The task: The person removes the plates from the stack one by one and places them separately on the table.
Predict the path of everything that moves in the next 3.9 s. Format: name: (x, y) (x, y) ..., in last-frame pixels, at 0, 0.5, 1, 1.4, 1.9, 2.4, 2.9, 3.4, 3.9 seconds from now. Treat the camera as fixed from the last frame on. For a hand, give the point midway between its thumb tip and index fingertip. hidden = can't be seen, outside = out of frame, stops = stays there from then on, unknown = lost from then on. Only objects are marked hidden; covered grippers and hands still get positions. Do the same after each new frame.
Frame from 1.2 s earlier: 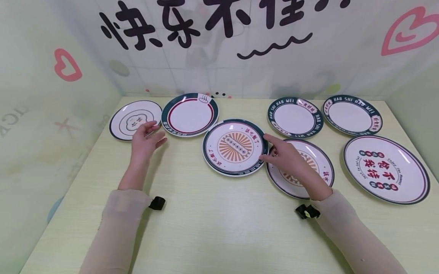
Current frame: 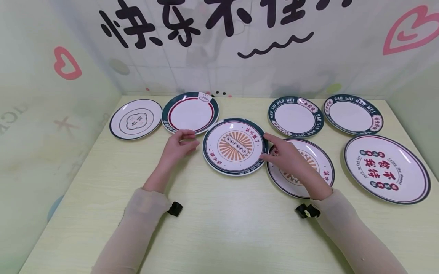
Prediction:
white plate with orange sunburst pattern: (235, 146) (235, 146) (235, 146) (235, 146) (232, 147) (215, 145) (188, 146) (165, 153) (157, 160)
left hand: (190, 137) (198, 142) (201, 143) (201, 143) (198, 142) (182, 138) (154, 140) (133, 148) (126, 155)

